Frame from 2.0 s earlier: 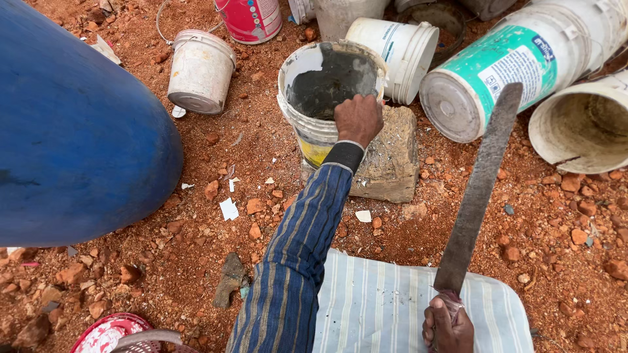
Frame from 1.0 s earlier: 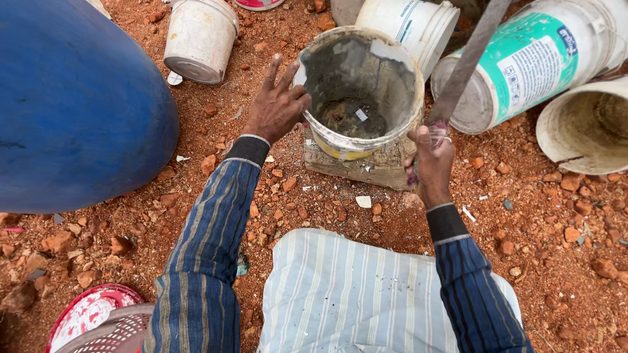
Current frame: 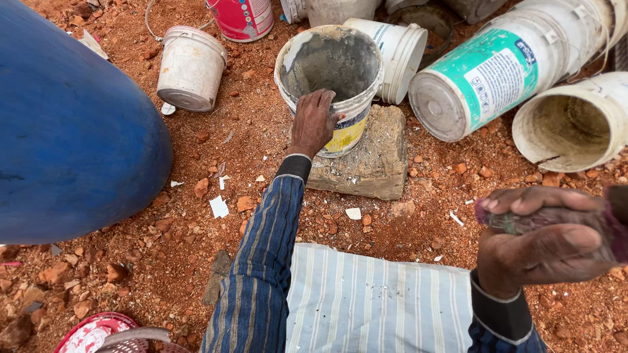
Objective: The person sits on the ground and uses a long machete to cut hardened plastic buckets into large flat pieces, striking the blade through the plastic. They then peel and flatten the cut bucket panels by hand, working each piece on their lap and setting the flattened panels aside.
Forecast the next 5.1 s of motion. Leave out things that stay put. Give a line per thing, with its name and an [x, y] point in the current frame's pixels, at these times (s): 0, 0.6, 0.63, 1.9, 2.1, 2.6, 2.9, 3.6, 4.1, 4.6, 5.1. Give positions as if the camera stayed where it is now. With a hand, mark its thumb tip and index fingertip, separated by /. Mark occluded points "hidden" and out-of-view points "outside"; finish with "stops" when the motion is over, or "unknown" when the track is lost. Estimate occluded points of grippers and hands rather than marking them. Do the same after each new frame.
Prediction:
long machete: [610, 218] [365, 164] [365, 164] [369, 175] [422, 116] [374, 183] [375, 190] [391, 167] [404, 163] [367, 153] [375, 152]
cement-crusted bucket with yellow label: [330, 86] [335, 85] [335, 85] [328, 79] [327, 79] [327, 88] [330, 85] [318, 114] [320, 119] [317, 131] [313, 133]
left hand: [343, 113]/[331, 94] [346, 98]/[332, 111] [348, 98]/[333, 111] [348, 91]/[337, 98] [349, 89]/[338, 99] [348, 95]/[336, 97] [348, 106]/[334, 96] [327, 131]/[320, 105] [333, 132]/[319, 105] [319, 135]/[303, 113] [325, 176]/[327, 117]
right hand: [536, 231]/[518, 201] [367, 229]/[373, 236] [367, 227]/[374, 234] [381, 234]/[385, 249] [400, 210]/[393, 228] [390, 246]/[398, 257] [391, 252]/[397, 268] [412, 252]/[419, 260] [420, 255]/[407, 266] [391, 224]/[395, 240] [414, 223]/[417, 237]

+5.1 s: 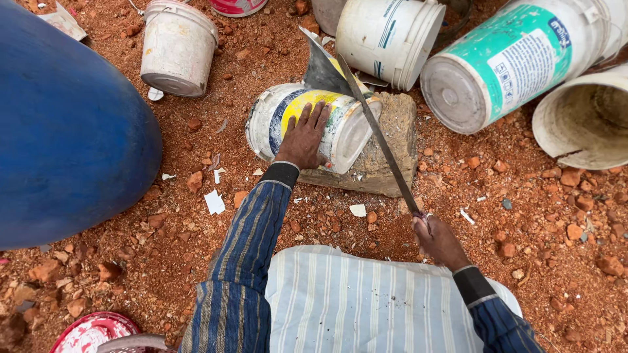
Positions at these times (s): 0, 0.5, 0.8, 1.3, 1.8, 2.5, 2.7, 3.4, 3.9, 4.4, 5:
long machete: [381, 142] [523, 116] [479, 122] [393, 160] [554, 220] [388, 145] [416, 126] [517, 131] [375, 210] [389, 221] [410, 224]
cement-crusted bucket with yellow label: [314, 123] [316, 120] [319, 120] [316, 118] [321, 120] [321, 105] [320, 106] [320, 106] [323, 115] [327, 109] [334, 112]
left hand: [327, 169]/[329, 106] [327, 157]/[326, 100] [332, 148]/[321, 93] [334, 141]/[315, 96] [333, 138]/[311, 99] [333, 140]/[323, 84] [325, 144]/[314, 91] [308, 147]/[288, 100] [302, 150]/[295, 109] [327, 140]/[340, 121] [321, 204]/[328, 184]
right hand: [420, 220]/[422, 234] [456, 256]/[443, 257] [454, 258]/[439, 263] [411, 246]/[413, 263] [422, 244]/[418, 254] [414, 222]/[418, 237] [426, 237]/[422, 253] [490, 256]/[485, 277] [402, 287]/[402, 295] [423, 309]/[421, 313] [433, 327]/[429, 328]

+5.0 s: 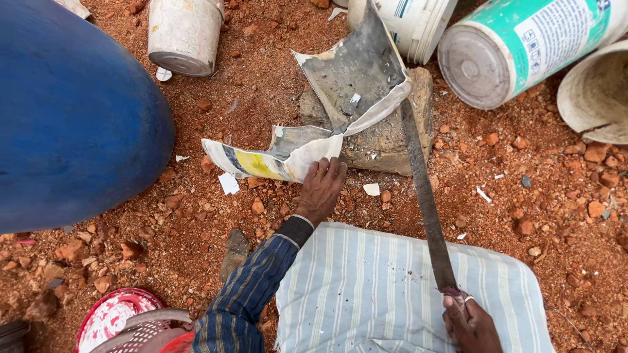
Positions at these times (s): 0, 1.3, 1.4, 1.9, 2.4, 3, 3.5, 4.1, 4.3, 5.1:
long machete: [425, 201] [454, 159] stops
cement-crusted bucket with yellow label: [348, 88] [359, 88] [358, 88] [372, 121] [393, 157] [385, 195] [362, 221] [387, 232] [394, 223] [388, 229]
smaller curved grey bucket panel: [270, 157] [275, 162] [275, 161] [270, 177] [243, 199] stops
left hand: [335, 182]/[342, 162] [317, 193]/[315, 176] [312, 197]/[308, 178] [275, 226]/[283, 211] [319, 228]/[323, 206] [347, 236]/[321, 215] [345, 227]/[304, 208] [333, 239]/[325, 197] [338, 221]/[335, 185] [345, 218]/[350, 177]
right hand: [447, 299]/[441, 300] [392, 173]/[415, 149] [370, 154]/[375, 123] [390, 173]/[392, 173] [402, 214]/[394, 208] [379, 244]/[377, 242] [349, 250]/[336, 237] [333, 207]/[341, 197] [337, 196]/[349, 192] [356, 201]/[358, 197]

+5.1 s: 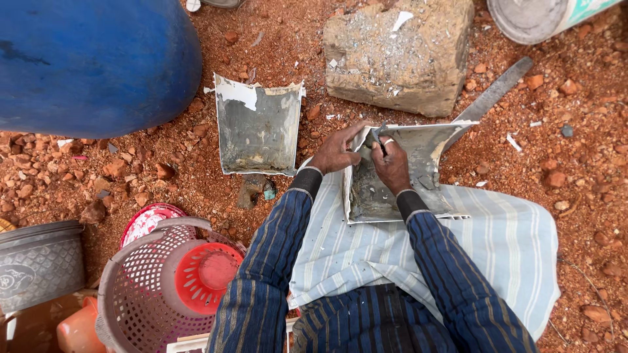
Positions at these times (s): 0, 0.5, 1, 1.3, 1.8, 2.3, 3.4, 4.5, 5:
long machete: [488, 99] [488, 99] [488, 99] [488, 99] [488, 99] [488, 99] [472, 122] outside [429, 69]
cement-crusted bucket with yellow label: [400, 174] [403, 172] [402, 177] [402, 167] [398, 151] [420, 62] [402, 16] [391, 5] [387, 10]
left hand: [358, 158]/[368, 117] [346, 161]/[358, 119] [356, 163]/[367, 126] [352, 153]/[354, 114] [323, 152]/[323, 118] [366, 72]/[370, 40] [386, 48]/[375, 34] [368, 44]/[360, 2] [378, 34]/[354, 23]
right hand: [371, 142]/[374, 140] [354, 128]/[367, 132] [371, 140]/[378, 148] [375, 152]/[378, 147] [456, 159]/[459, 153] [427, 103]/[448, 94] [435, 141]/[442, 144] [582, 124]/[553, 114] [434, 137]/[437, 152]

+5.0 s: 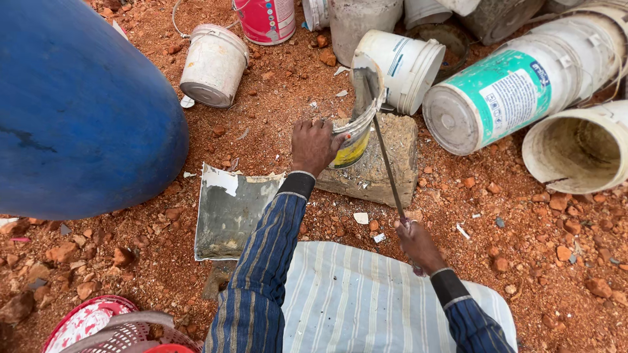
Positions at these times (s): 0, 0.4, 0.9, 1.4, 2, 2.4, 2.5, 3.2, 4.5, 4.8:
long machete: [388, 167] [379, 181] [423, 97] [375, 136] [372, 150] [504, 118] [380, 168] [374, 164] [383, 174] [378, 163]
left hand: [347, 139]/[327, 129] [336, 125]/[324, 133] [339, 126]/[327, 134] [338, 127]/[328, 134] [335, 126]/[327, 129] [331, 121]/[325, 127] [332, 121]/[328, 129] [337, 132]/[316, 119] [338, 133]/[318, 117] [332, 145]/[317, 128]
right hand: [398, 223]/[401, 237] [388, 223]/[400, 236] [429, 193]/[415, 190] [409, 197]/[417, 217] [397, 204]/[405, 216] [417, 200]/[413, 199] [392, 199]/[402, 211] [393, 212]/[403, 227] [393, 186]/[398, 195] [392, 207]/[401, 224]

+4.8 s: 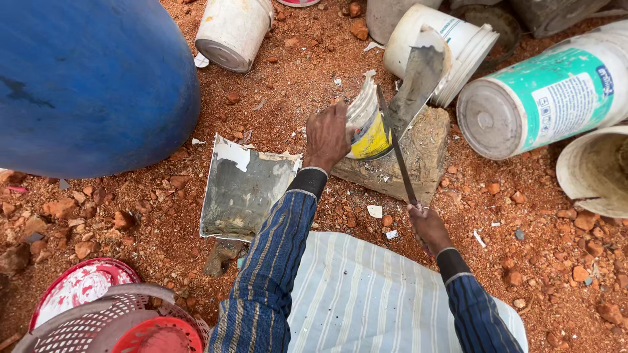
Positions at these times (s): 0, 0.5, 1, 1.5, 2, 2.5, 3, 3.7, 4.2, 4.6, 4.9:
long machete: [398, 155] [414, 112] [463, 115] [398, 164] [405, 167] [392, 162] [464, 84] [399, 167] [594, 183] [409, 166] [452, 113]
cement-crusted bucket with yellow label: [388, 110] [408, 139] [390, 169] [397, 164] [396, 171] [373, 157] [382, 152] [383, 160] [378, 159] [385, 159] [380, 162]
left hand: [355, 131]/[341, 110] [373, 185]/[376, 180] [353, 209]/[355, 204] [357, 213]/[363, 206] [343, 190]/[337, 181] [321, 174]/[317, 179] [331, 155]/[324, 160] [323, 162]/[313, 168] [320, 162]/[318, 173] [322, 159]/[327, 168] [316, 157]/[321, 169]
right hand: [408, 204]/[414, 222] [410, 196]/[408, 212] [444, 218]/[438, 229] [399, 209]/[405, 216] [410, 212]/[413, 229] [401, 212]/[402, 227] [452, 174]/[447, 183] [402, 219]/[397, 228] [460, 199]/[450, 194] [404, 226]/[401, 238] [431, 217]/[431, 229]

